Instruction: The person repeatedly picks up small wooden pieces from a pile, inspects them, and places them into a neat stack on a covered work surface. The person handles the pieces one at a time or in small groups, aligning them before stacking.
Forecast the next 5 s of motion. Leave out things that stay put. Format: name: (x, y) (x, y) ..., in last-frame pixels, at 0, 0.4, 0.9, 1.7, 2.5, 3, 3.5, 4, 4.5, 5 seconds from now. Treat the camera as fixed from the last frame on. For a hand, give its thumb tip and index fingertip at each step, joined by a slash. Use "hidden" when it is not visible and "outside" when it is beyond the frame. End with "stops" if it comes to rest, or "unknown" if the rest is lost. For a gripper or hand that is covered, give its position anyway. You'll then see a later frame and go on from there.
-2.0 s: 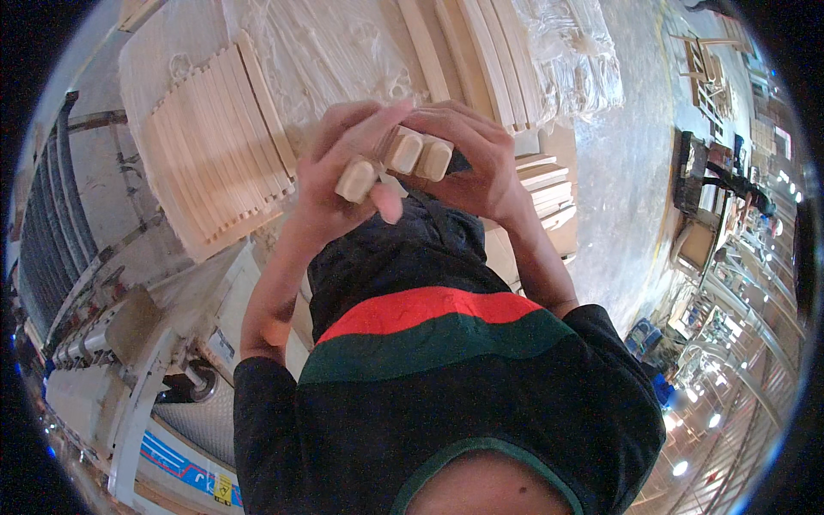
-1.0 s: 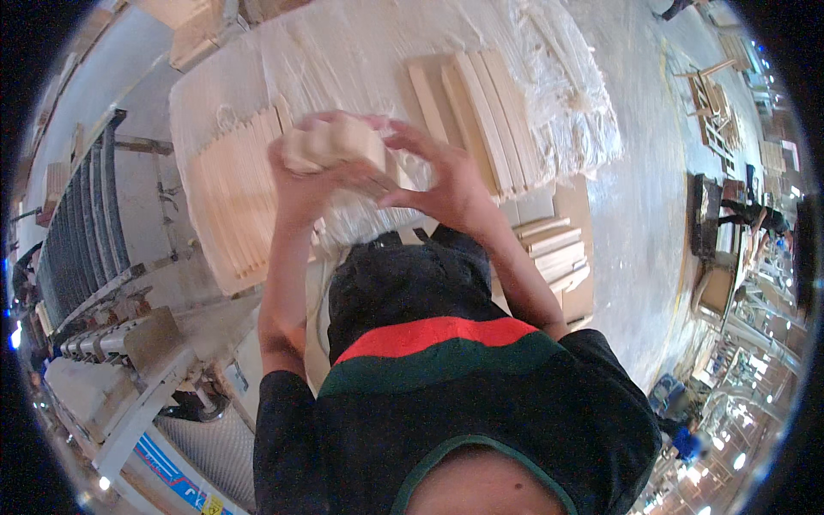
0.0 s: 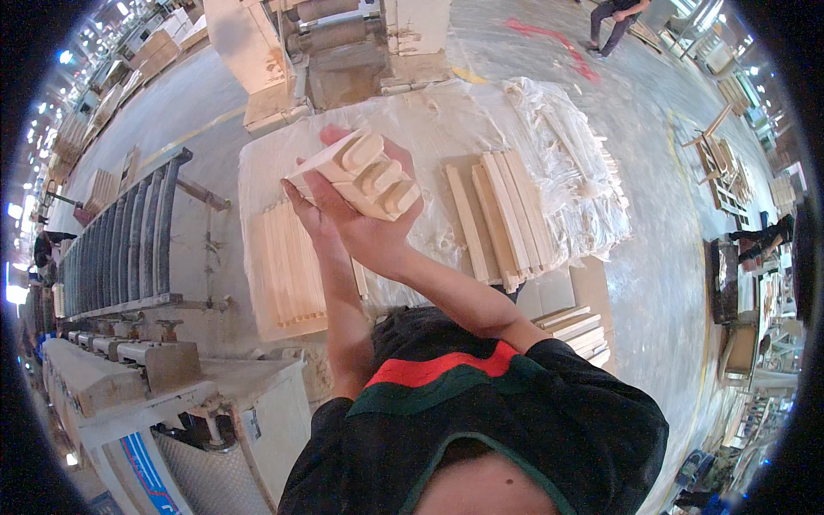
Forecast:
bundle of three wooden slats: (350, 174) (362, 190) (400, 237) (403, 209) (391, 223) (378, 231) (381, 231) (363, 224) (361, 229) (354, 229)
left hand: (286, 183)/(307, 159) (309, 196)/(272, 171) (421, 265)/(411, 230) (424, 252)/(400, 200) (424, 265)/(416, 229) (415, 244)/(399, 222) (369, 293)/(349, 280) (401, 281)/(372, 258) (395, 280)/(369, 260) (390, 262)/(363, 240)
right hand: (311, 181)/(343, 133) (343, 219)/(344, 169) (405, 276)/(403, 241) (406, 255)/(417, 223) (410, 278)/(404, 209) (396, 284)/(421, 229) (399, 244)/(373, 240) (378, 243)/(360, 249) (378, 242)/(375, 226) (506, 212)/(542, 192)

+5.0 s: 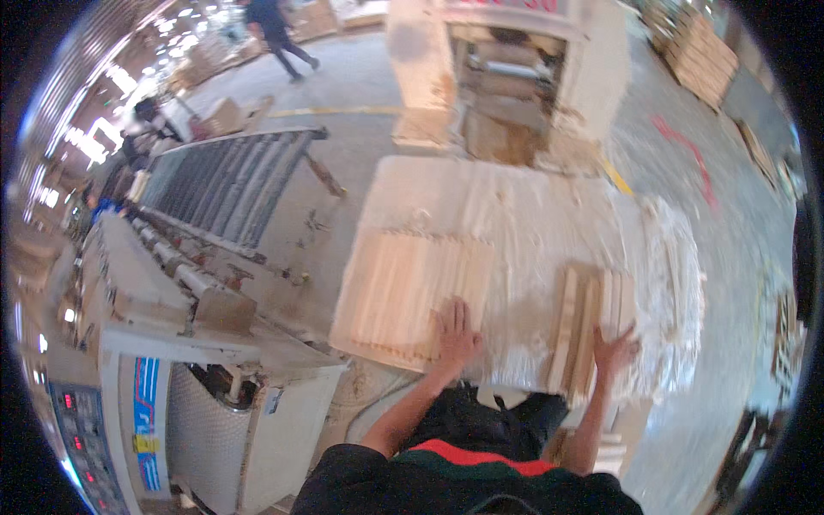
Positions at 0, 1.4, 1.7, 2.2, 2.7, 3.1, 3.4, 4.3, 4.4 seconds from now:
bundle of three wooden slats: (610, 322) (517, 337) (506, 339) (485, 313) (528, 295) (525, 293) (501, 309) (521, 324) (518, 324)
left hand: (481, 335)/(466, 305) (517, 376)/(520, 302) (518, 382)/(525, 310) (490, 327)/(475, 271) (435, 257)/(471, 247) (471, 271)/(502, 261) (469, 272)/(498, 262) (531, 350)/(522, 300) (529, 343)/(522, 304)
right hand: (599, 330)/(637, 324) (504, 366)/(526, 310) (500, 371)/(520, 318) (509, 380)/(533, 349) (510, 331)/(592, 273) (479, 290)/(582, 280) (463, 300)/(563, 291) (489, 345)/(541, 298) (488, 344)/(540, 297)

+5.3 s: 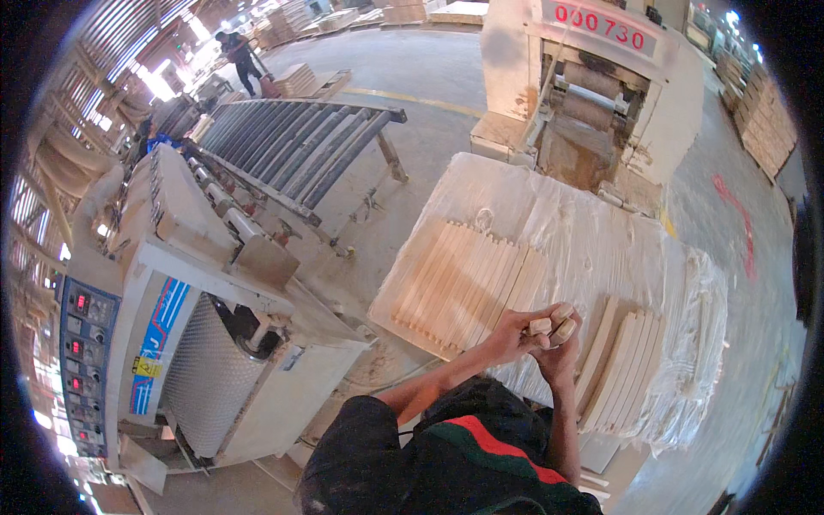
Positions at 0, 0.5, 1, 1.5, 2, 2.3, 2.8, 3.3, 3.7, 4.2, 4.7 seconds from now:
bundle of three wooden slats: (551, 328) (551, 319) (550, 365) (508, 339) (463, 310) (459, 318) stops
bundle of five wooden slats: hidden hidden hidden hidden hidden hidden hidden hidden (608, 353) (605, 356) (598, 367)
left hand: (553, 338)/(559, 311) (557, 352)/(561, 307) (565, 376)/(579, 356) (491, 356)/(508, 326) (395, 275)/(387, 261) (418, 283)/(409, 271) (416, 287)/(407, 281) (407, 283)/(402, 277) (466, 273)/(463, 264) (592, 365)/(585, 348) (592, 378)/(583, 370)
right hand: (522, 344)/(564, 306) (534, 330)/(551, 304) (541, 348)/(551, 325) (526, 375)/(523, 334) (454, 332)/(478, 301) (456, 337)/(470, 309) (499, 338)/(529, 315) (519, 337)/(548, 321) (604, 372)/(635, 378) (599, 416)/(585, 415) (572, 411)/(580, 420)

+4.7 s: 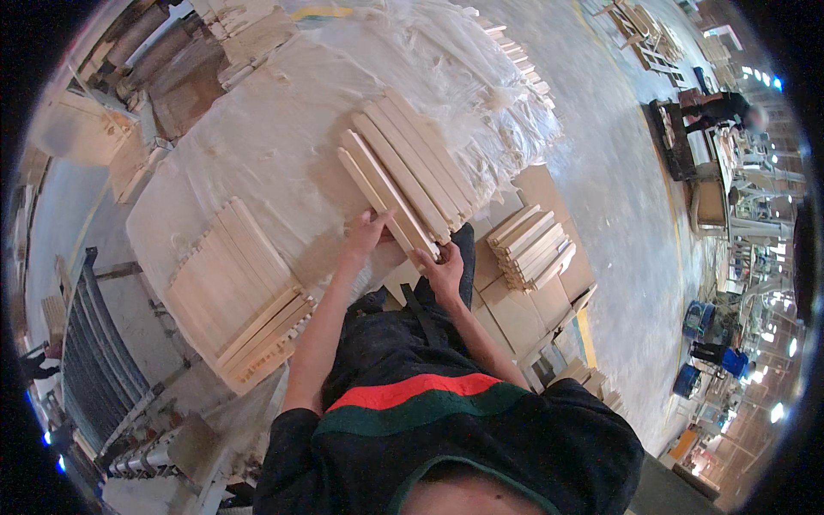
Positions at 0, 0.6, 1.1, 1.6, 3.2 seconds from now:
bundle of five wooden slats: (391, 196) (389, 200) (396, 200) (388, 193) (345, 281)
left hand: (395, 214)/(384, 213) (395, 208)/(371, 213) (387, 200)/(347, 183) (368, 200)/(357, 201) (397, 326)/(298, 238)
right hand: (420, 251)/(438, 242) (450, 243)/(452, 241) (446, 255)/(463, 240) (402, 251)/(439, 219) (356, 310)/(338, 221)

